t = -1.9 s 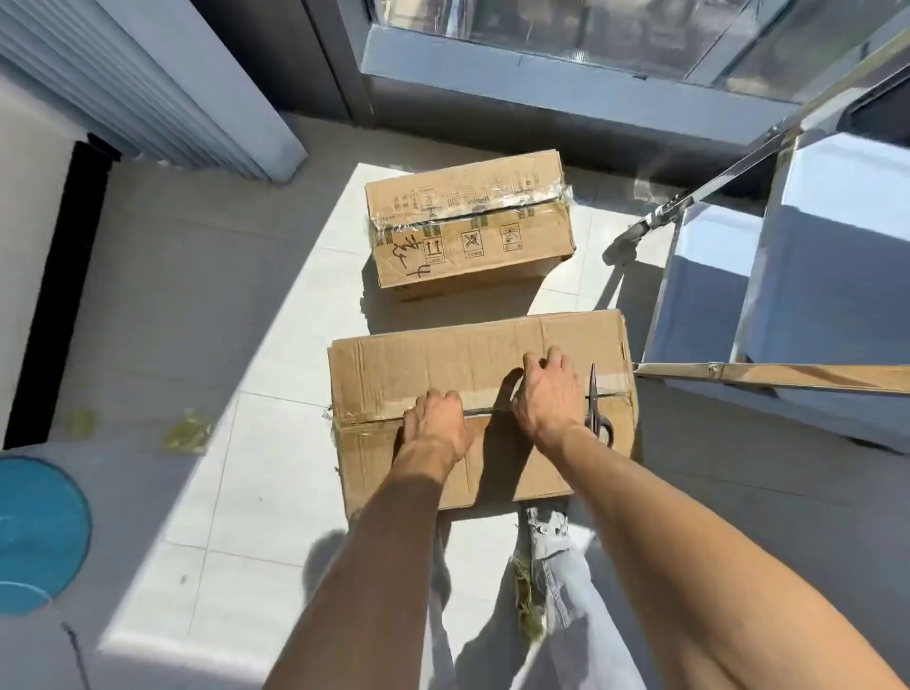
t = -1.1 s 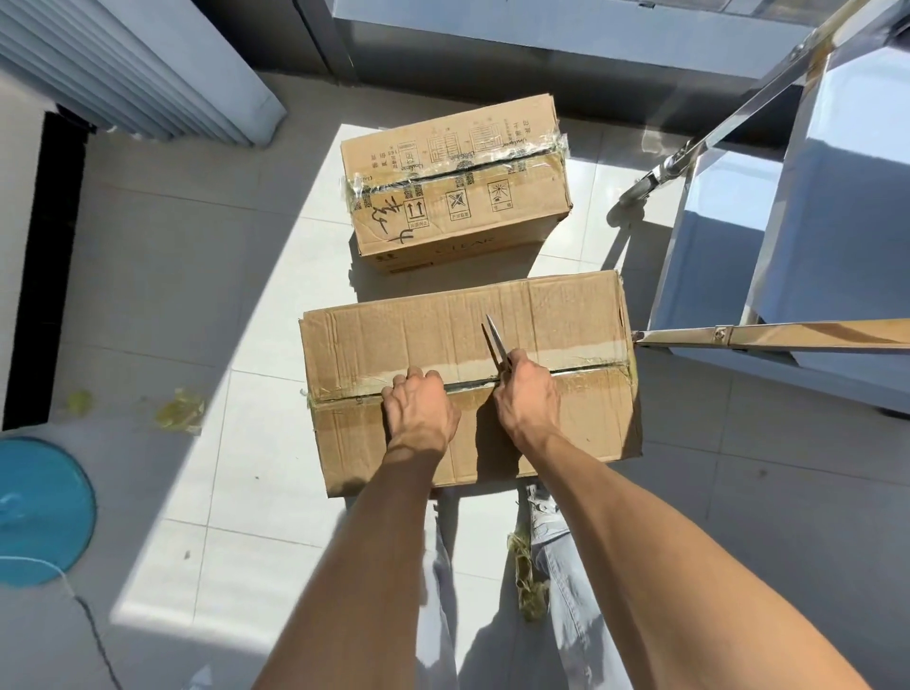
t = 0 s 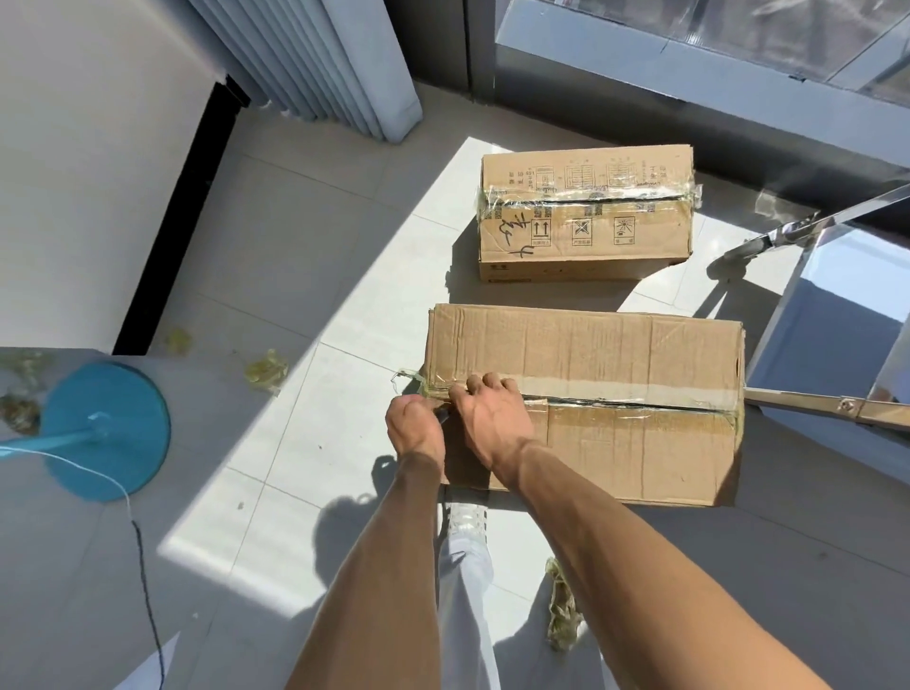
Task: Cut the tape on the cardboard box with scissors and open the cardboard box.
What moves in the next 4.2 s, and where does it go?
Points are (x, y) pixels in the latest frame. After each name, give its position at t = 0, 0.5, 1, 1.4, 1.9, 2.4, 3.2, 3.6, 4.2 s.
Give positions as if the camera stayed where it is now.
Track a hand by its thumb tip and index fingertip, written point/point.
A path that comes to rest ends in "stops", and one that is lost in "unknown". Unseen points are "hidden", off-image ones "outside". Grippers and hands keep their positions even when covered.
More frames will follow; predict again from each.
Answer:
large cardboard box: (583, 404) (583, 404) (583, 404) (583, 404) (585, 405) (598, 406) (591, 446) (591, 422) (590, 416)
black-handled scissors: (444, 408) (431, 393) (482, 399) (597, 404) (772, 416) (796, 411) (769, 404) (772, 405) (764, 409)
left hand: (426, 414)/(434, 401) (435, 428)/(429, 414) (484, 437)/(464, 413) (553, 433)/(535, 410) (580, 432)/(561, 416) (614, 433)/(593, 420) (655, 582)/(640, 574) (640, 398)/(637, 399) (612, 396)/(621, 390)
right hand: (476, 403)/(460, 381) (453, 385)/(452, 385) (503, 398)/(498, 395) (606, 403)/(599, 405) (747, 422)/(732, 417) (755, 414)/(740, 412) (759, 433)/(746, 432) (761, 432)/(751, 428) (733, 450)/(729, 451)

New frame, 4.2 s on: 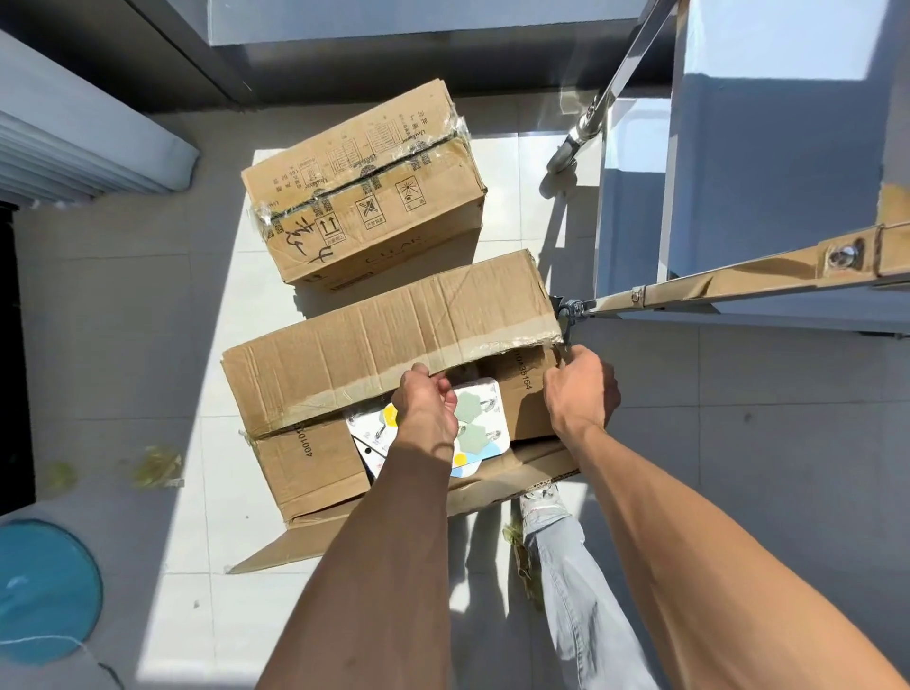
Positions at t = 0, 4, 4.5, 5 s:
large cardboard box: (408, 405) (370, 411) (382, 405) (382, 405)
black-handled scissors: (566, 330) (206, 317) (285, 290) (306, 256)
left hand: (422, 376)/(430, 367) (197, 452)/(221, 446) (260, 349)/(262, 347) (289, 285)/(303, 287)
right hand: (559, 380)/(559, 381) (178, 341)/(192, 311) (255, 267)/(283, 236) (318, 257)/(308, 269)

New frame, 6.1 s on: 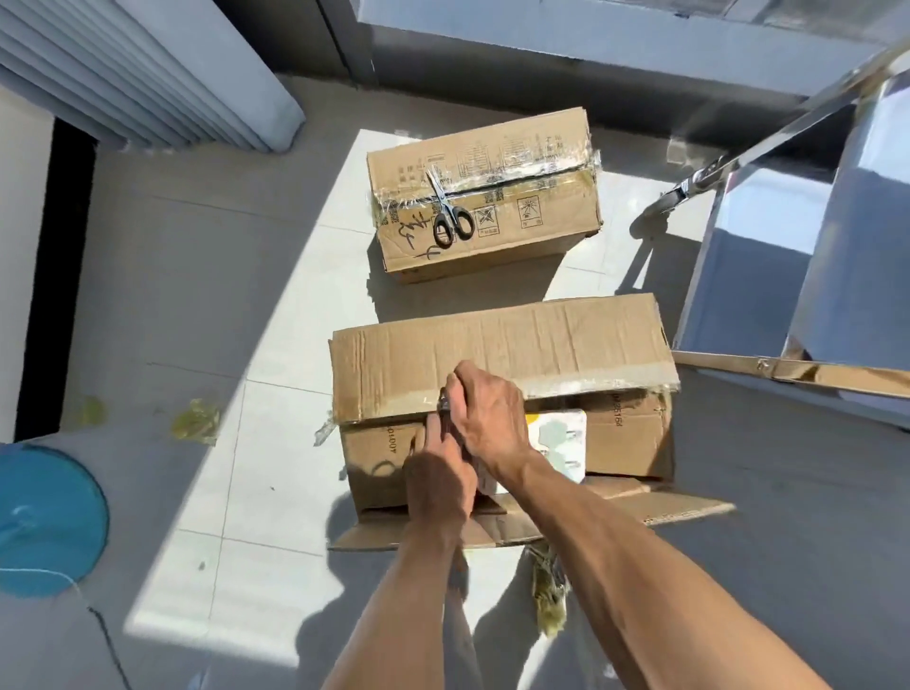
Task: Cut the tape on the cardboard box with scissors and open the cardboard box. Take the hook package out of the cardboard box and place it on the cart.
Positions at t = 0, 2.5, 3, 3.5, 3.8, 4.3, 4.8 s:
white hook package: hidden hidden hidden (481, 405) (475, 405) (469, 398) (445, 404)
green hexagon hook package: (547, 445) (547, 445) (458, 395) (493, 403) (490, 405) (490, 409) (484, 386)
green hexagon hook package: hidden (569, 405) (557, 420) (548, 431) (542, 437) (554, 435) (624, 410)
left hand: (458, 450)/(455, 439) (447, 450)/(425, 447) (440, 419)/(413, 399) (471, 393)/(462, 404) (464, 397)/(447, 398) (487, 424)/(467, 410) (506, 455)/(489, 420)

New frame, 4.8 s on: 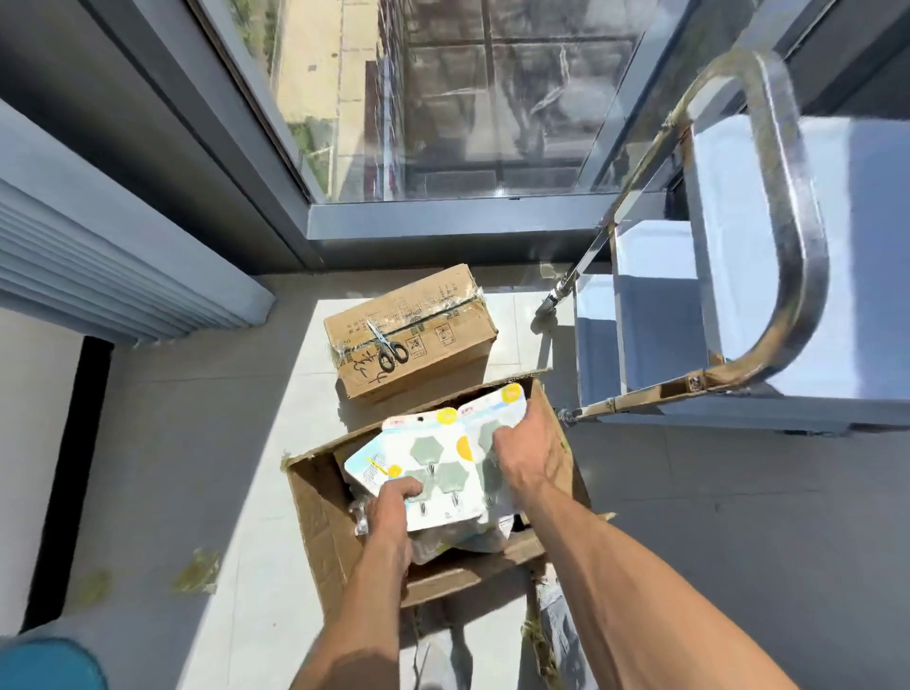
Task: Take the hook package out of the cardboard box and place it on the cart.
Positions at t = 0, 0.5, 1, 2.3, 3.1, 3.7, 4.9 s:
white hook package: (384, 469) (378, 306) (689, 139) (719, 177) (742, 189) (715, 208) (716, 214)
green hexagon hook package: (431, 467) (444, 295) (838, 114) (799, 206) (822, 228) (816, 230) (822, 207)
green hexagon hook package: (495, 448) (590, 320) outside outside outside outside outside
left hand: (423, 490)/(418, 477) (428, 333)/(409, 327) outside/(879, 144) (810, 129)/(813, 126) (835, 188)/(862, 142) (830, 218)/(838, 172) (899, 205)/(881, 153)
right hand: (510, 435)/(516, 414) (643, 290)/(683, 241) outside (879, 157)/(881, 141) outside outside outside

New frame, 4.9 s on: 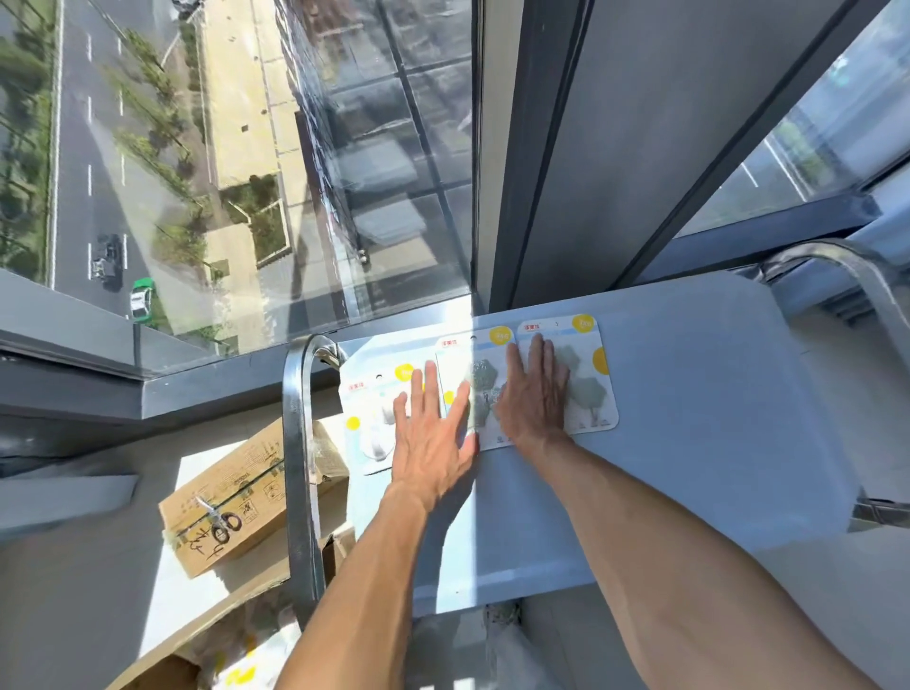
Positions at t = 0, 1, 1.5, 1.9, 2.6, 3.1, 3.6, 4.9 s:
green hexagon hook package: hidden hidden hidden hidden (218, 658) (223, 656) outside (569, 444)
white hook package: hidden (289, 670) (289, 670) (289, 670) (292, 653) (339, 657) (277, 647) (715, 458)
left hand: (470, 430)/(457, 381) (75, 538)/(43, 490) outside outside outside (259, 658)/(257, 649) outside (510, 477)/(518, 466)
right hand: (510, 383)/(516, 344) (215, 445)/(211, 393) outside/(186, 684) (276, 677)/(286, 671) (272, 669)/(274, 669) (325, 662)/(338, 657) (259, 656)/(276, 647) (795, 502)/(809, 489)

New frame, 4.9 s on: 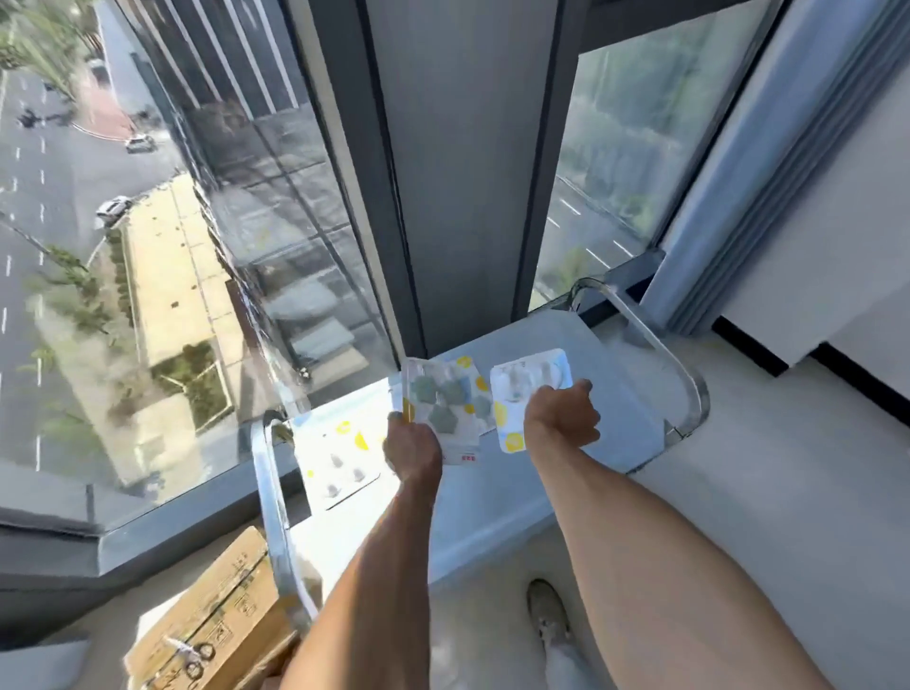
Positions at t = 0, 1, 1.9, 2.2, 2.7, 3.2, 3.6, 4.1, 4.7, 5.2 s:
green hexagon hook package: (441, 407) (511, 373) (508, 382) stops
white hook package: (532, 398) (556, 363) stops
white hook package: hidden hidden hidden hidden hidden outside outside outside outside (364, 502)
green hexagon hook package: hidden hidden hidden hidden outside outside outside outside (157, 647) (437, 476)
left hand: (410, 435)/(414, 428) (500, 391)/(494, 396) (229, 461)/(205, 441) outside outside outside outside outside outside (339, 556)/(330, 534)
right hand: (560, 398)/(571, 393) (571, 355)/(586, 349) (363, 413)/(364, 394) (104, 587)/(104, 570) outside outside outside outside (177, 627)/(181, 610) (464, 461)/(471, 441)

